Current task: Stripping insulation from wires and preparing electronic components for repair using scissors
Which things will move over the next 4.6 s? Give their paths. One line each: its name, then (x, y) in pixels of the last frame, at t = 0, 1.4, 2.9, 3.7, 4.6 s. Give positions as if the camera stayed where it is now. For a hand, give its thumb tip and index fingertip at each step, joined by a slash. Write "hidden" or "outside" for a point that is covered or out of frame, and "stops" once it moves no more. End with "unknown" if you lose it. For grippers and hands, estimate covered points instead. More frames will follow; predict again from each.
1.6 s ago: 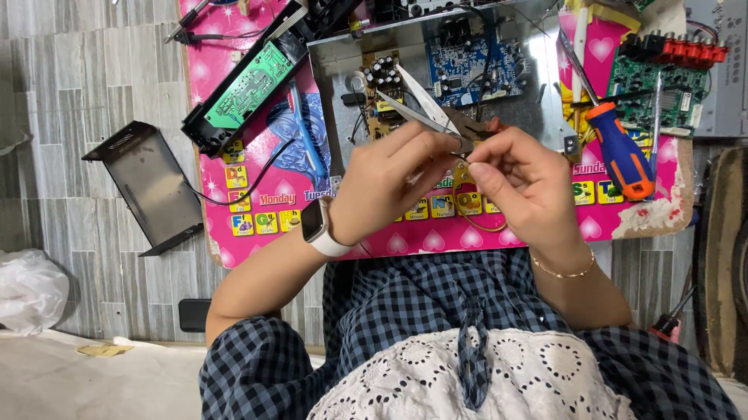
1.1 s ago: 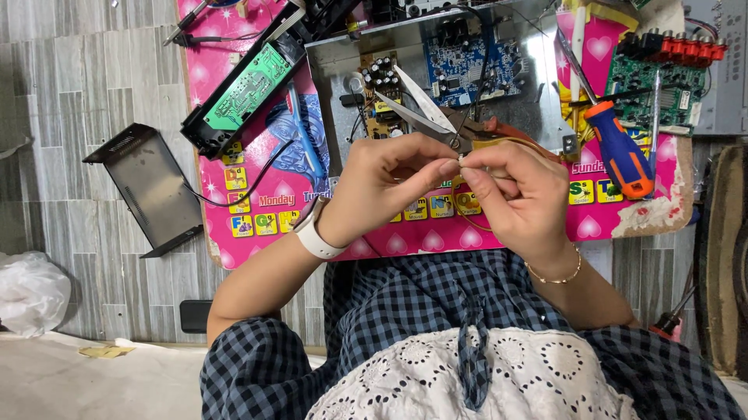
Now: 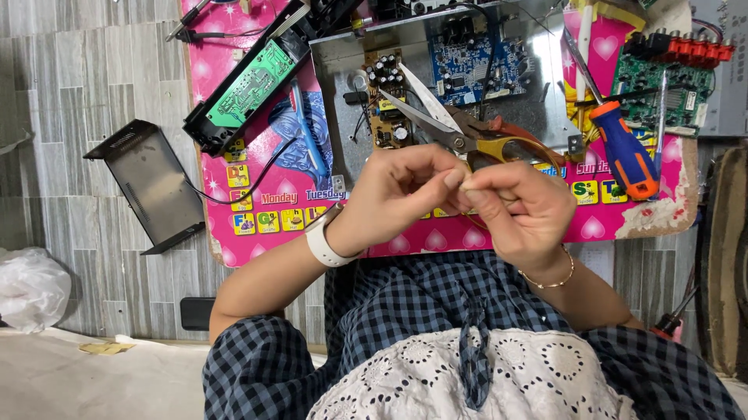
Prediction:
thin black wire with small connector: (465, 177) (476, 184) (460, 159) (479, 169) (449, 141)
left hand: (454, 175)/(468, 181) (458, 175)/(477, 172) (451, 152)/(433, 152) (467, 175)/(471, 163) (439, 151)/(450, 136)
right hand: (470, 186)/(469, 186) (489, 187)/(487, 182) (625, 169)/(616, 197) (604, 134)/(591, 101) (460, 140)/(447, 135)

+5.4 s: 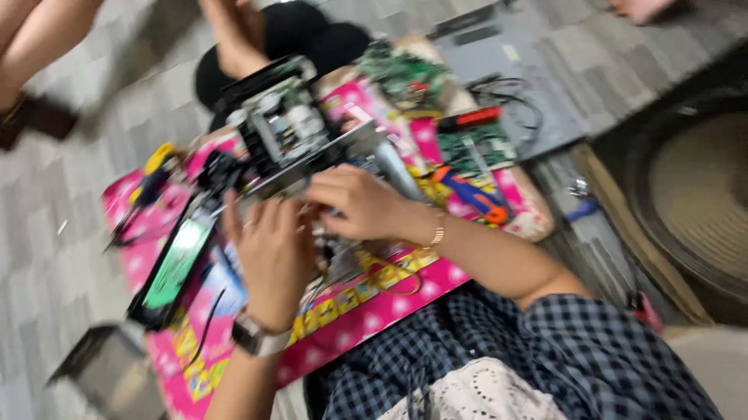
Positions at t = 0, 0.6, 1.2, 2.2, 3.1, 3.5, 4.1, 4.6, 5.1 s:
thin black wire with small connector: (309, 210) (298, 215) (315, 234) (294, 224) (297, 224) (312, 232) (315, 225) (316, 229) (293, 234)
left hand: (311, 216)/(303, 205) (291, 221)/(293, 218) (302, 222)/(304, 225) (280, 231)/(283, 223) (302, 226)/(304, 226) (310, 227)/(308, 222) (306, 227)/(303, 225) (306, 223)/(305, 224) (277, 216)/(282, 213)
right hand: (319, 216)/(315, 208) (308, 216)/(307, 214) (310, 215)/(308, 217) (303, 221)/(304, 219) (300, 219)/(316, 217) (313, 218)/(319, 220) (325, 215)/(329, 229) (326, 217)/(335, 232) (351, 163)/(347, 177)

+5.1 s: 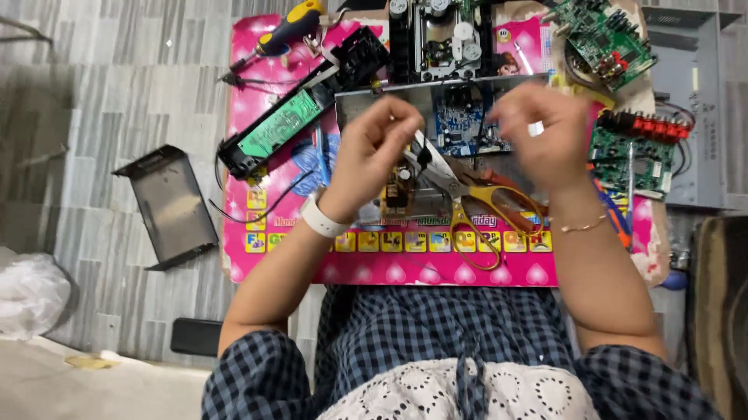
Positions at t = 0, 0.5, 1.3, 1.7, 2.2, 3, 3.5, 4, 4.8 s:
thin black wire with small connector: (421, 149) (441, 157) (466, 149) (454, 140) (455, 142) (450, 130) (434, 142) (440, 148) (435, 152)
left hand: (415, 122)/(419, 121) (437, 135)/(444, 132) (406, 117)/(403, 89) (443, 134)/(452, 125) (439, 138)/(451, 149) (440, 140)/(449, 134) (424, 164)/(433, 141) (410, 162)/(422, 151) (411, 166)/(430, 151)
right hand: (514, 98)/(501, 113) (459, 133)/(447, 132) (470, 121)/(465, 118) (467, 120)/(459, 122) (464, 123)/(459, 125) (459, 129)/(454, 115) (453, 142)/(448, 131) (458, 148)/(448, 150) (455, 147)/(452, 153)

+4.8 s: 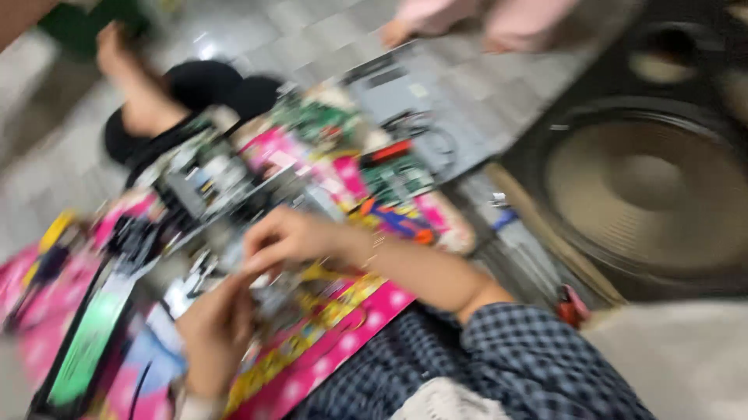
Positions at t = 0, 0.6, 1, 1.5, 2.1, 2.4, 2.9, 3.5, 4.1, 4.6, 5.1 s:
thin black wire with small connector: (249, 274) (253, 259) (243, 263) (291, 271) (241, 254) (244, 253) (247, 254) (269, 249) (245, 265) (242, 265) (224, 259)
left hand: (243, 294)/(249, 273) (243, 277)/(246, 263) (233, 278)/(241, 267) (268, 310)/(267, 288) (234, 274)/(238, 258) (238, 277)/(238, 254) (230, 270)/(226, 261) (250, 261)/(232, 249) (238, 279)/(236, 268) (227, 282)/(236, 275) (196, 258)/(206, 254)
right hand: (255, 264)/(257, 269) (262, 250)/(257, 253) (246, 256)/(241, 256) (272, 191)/(272, 195) (252, 246)/(221, 239) (256, 243)/(244, 243) (262, 242)/(266, 244) (260, 241)/(265, 240) (256, 260)/(262, 258) (254, 262)/(259, 258) (238, 266)/(241, 256)

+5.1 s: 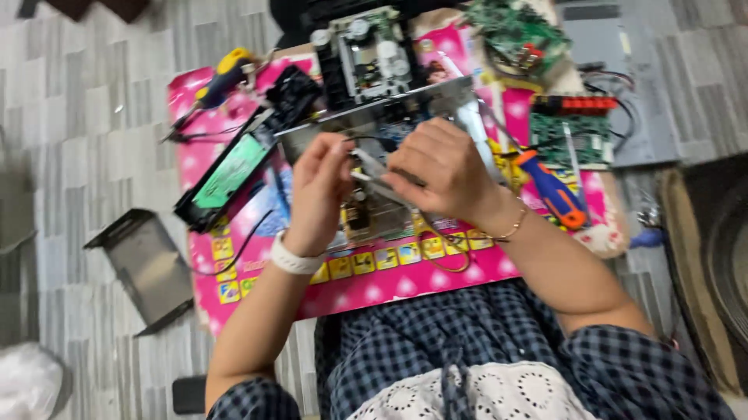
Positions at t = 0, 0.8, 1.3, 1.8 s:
thin black wire with small connector: (369, 157) (379, 173) (428, 223) (362, 180)
left hand: (343, 144)/(352, 144) (371, 167)/(379, 181) (374, 228)/(391, 229) (333, 147)/(346, 151)
right hand: (384, 172)/(388, 162) (381, 164)/(393, 180) (441, 105)/(437, 115) (429, 123)/(414, 125)

